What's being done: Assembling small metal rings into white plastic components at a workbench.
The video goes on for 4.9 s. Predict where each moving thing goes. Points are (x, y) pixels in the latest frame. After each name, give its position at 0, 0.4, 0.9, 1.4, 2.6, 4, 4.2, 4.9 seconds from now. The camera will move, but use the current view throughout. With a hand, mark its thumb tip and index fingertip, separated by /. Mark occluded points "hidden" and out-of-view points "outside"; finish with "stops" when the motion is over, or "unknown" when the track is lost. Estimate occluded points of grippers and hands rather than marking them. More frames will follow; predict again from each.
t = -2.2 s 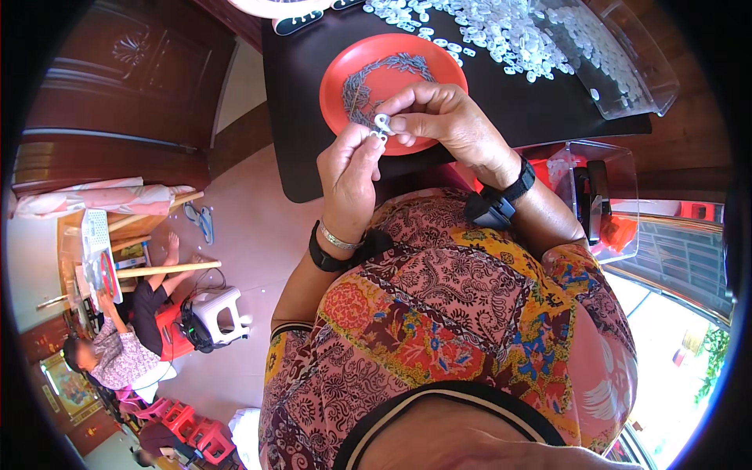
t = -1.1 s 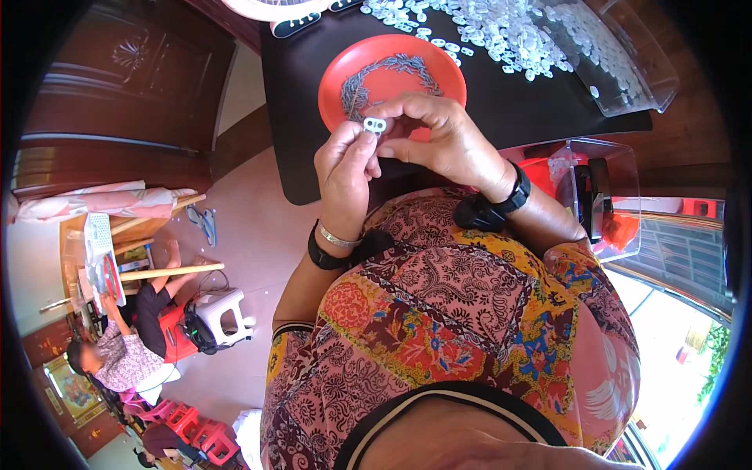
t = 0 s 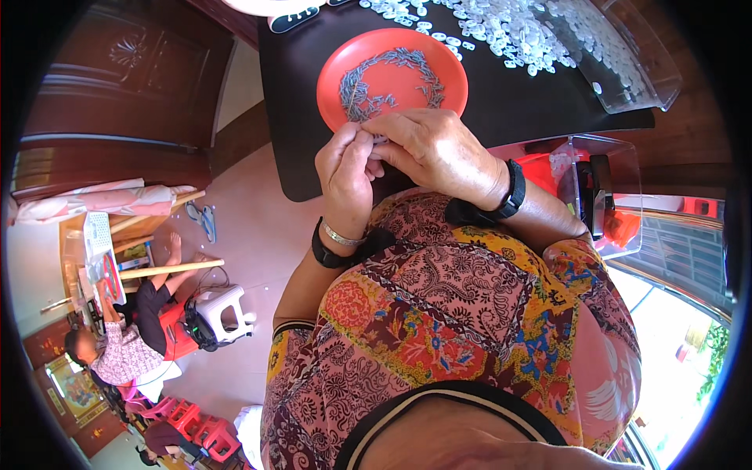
left hand: (360, 132)/(379, 140) (356, 138)/(378, 146) (358, 141)/(375, 152) (364, 143)/(378, 156) (369, 140)/(381, 156) (353, 152)/(360, 140) (344, 132)/(361, 124) (308, 30)/(330, 35)
right hand: (383, 154)/(375, 130) (377, 159)/(376, 138) (380, 156)/(382, 133) (383, 165)/(393, 144) (388, 155)/(392, 144) (469, 28)/(464, 23) (460, 24)/(456, 19) (421, 9)/outside

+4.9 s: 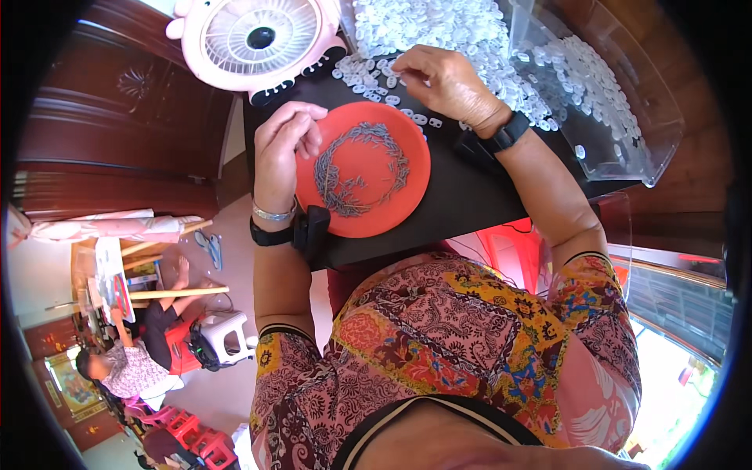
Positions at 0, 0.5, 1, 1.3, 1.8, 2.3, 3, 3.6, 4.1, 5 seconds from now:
white plastic two-hole piece: hidden (373, 115) (358, 116) (359, 117) (361, 117) (336, 115) (351, 119) (356, 118) stops
left hand: (301, 114)/(322, 116) (372, 122)/(376, 131) (354, 122)/(365, 137) (350, 117)/(361, 137) (348, 119)/(362, 133) (327, 115)/(341, 127) (343, 118)/(357, 133) (352, 122)/(365, 133) stops
right hand: (407, 78)/(397, 69) (378, 112)/(372, 109) (372, 122)/(356, 111) (369, 126)/(367, 113) (369, 126)/(371, 130) (391, 135)/(386, 132) (383, 116)/(371, 112) (376, 110)/(374, 111) (368, 110)/(368, 115) (369, 109)/(365, 116)

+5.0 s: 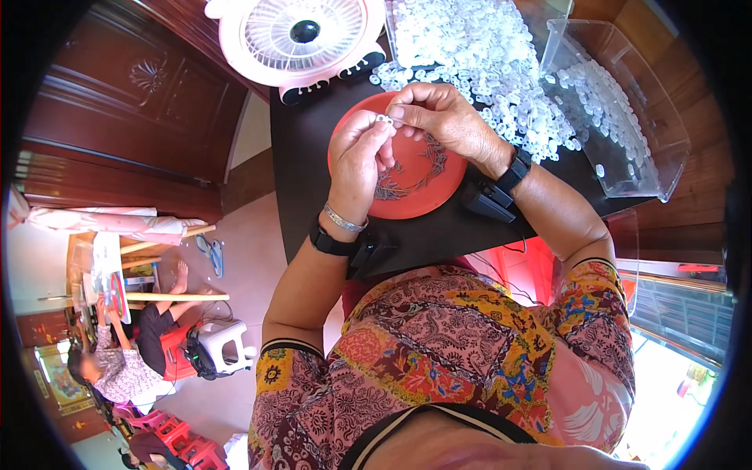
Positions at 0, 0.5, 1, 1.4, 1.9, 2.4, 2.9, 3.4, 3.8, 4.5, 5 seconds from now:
white plastic two-hole piece: (384, 120) (387, 124) (397, 133) (394, 125) (392, 133) (391, 128) (390, 123) stops
white plastic two-hole piece: hidden hidden hidden hidden hidden hidden hidden (419, 99) (399, 117) (393, 121) (397, 123)
left hand: (383, 122)/(391, 133) (385, 126)/(395, 138) (395, 135)/(395, 150) stops
right hand: (395, 110)/(389, 117) (397, 115)/(395, 122) (403, 123)/(409, 125) (402, 108)/(403, 117) (403, 125)/(402, 124) (466, 81)/(468, 82) (459, 101)/(459, 96) (421, 97)/(415, 96) (406, 119)/(392, 110) (402, 119)/(392, 113) (403, 127)/(397, 117)

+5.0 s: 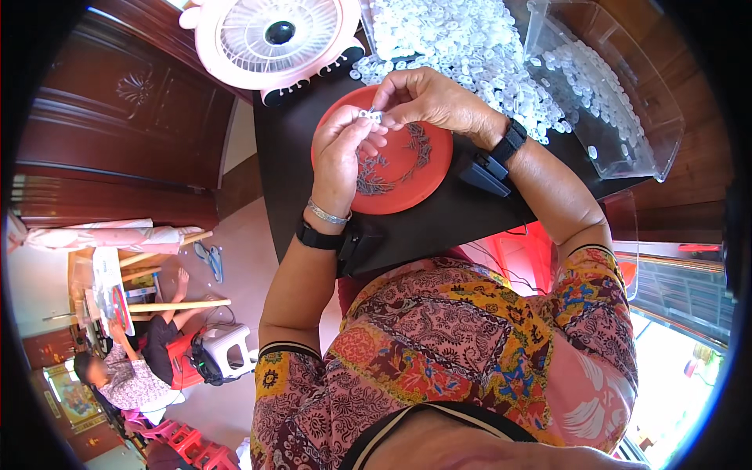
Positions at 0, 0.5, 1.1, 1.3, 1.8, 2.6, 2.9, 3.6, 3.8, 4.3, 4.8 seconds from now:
white plastic two-hole piece: (365, 115) (363, 115) (367, 116) (370, 120) (368, 117) (371, 121) (373, 113) (374, 124) (373, 125) (377, 122) (380, 123)
white plastic two-hole piece: (377, 117) (377, 101) (374, 106) (368, 111) (367, 112) (370, 116) (364, 112) (369, 118) (367, 119) (370, 118) (374, 121)
left hand: (363, 117)/(376, 125) (362, 118)/(370, 128) (366, 121)/(373, 133) (369, 122)/(376, 133) (366, 119)/(376, 128) (359, 116)/(374, 123) (358, 118)/(372, 121) (364, 128)/(371, 139) (362, 124)/(372, 136) (360, 124)/(375, 126) (362, 126)/(374, 143)
right hand: (384, 121)/(377, 111) (383, 100)/(374, 97) (381, 105)/(374, 100) (378, 108)/(371, 105) (378, 129)/(366, 111) (381, 131)/(362, 112) (375, 122)/(360, 110) (381, 128)/(365, 116) (379, 128)/(360, 115) (376, 140)/(361, 118) (380, 137)/(371, 123)

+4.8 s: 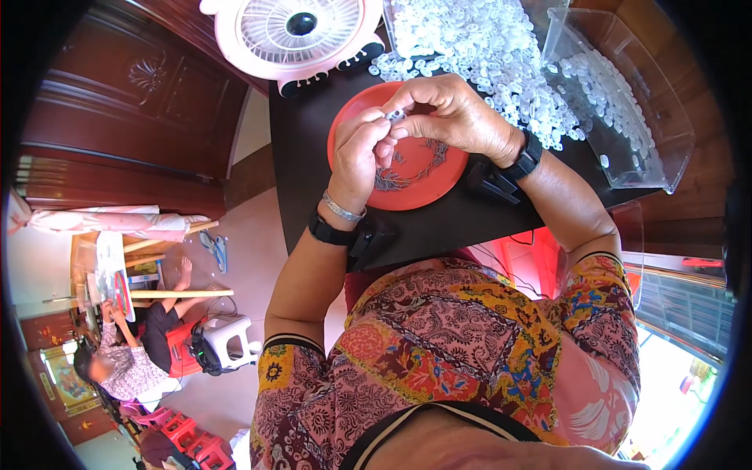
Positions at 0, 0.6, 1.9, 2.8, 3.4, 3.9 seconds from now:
white plastic two-hole piece: (392, 115) (389, 113) (369, 107) (382, 114) stops
left hand: (380, 119)/(391, 137) (386, 116)/(400, 119) (363, 112)/(366, 131) (378, 120)/(374, 138) (379, 120)/(380, 137) (377, 118)/(389, 130)
right hand: (398, 132)/(389, 116) (398, 130)/(380, 109) (397, 114)/(387, 107) (396, 118)/(389, 110) (396, 119)/(382, 107) (399, 129)/(377, 110)

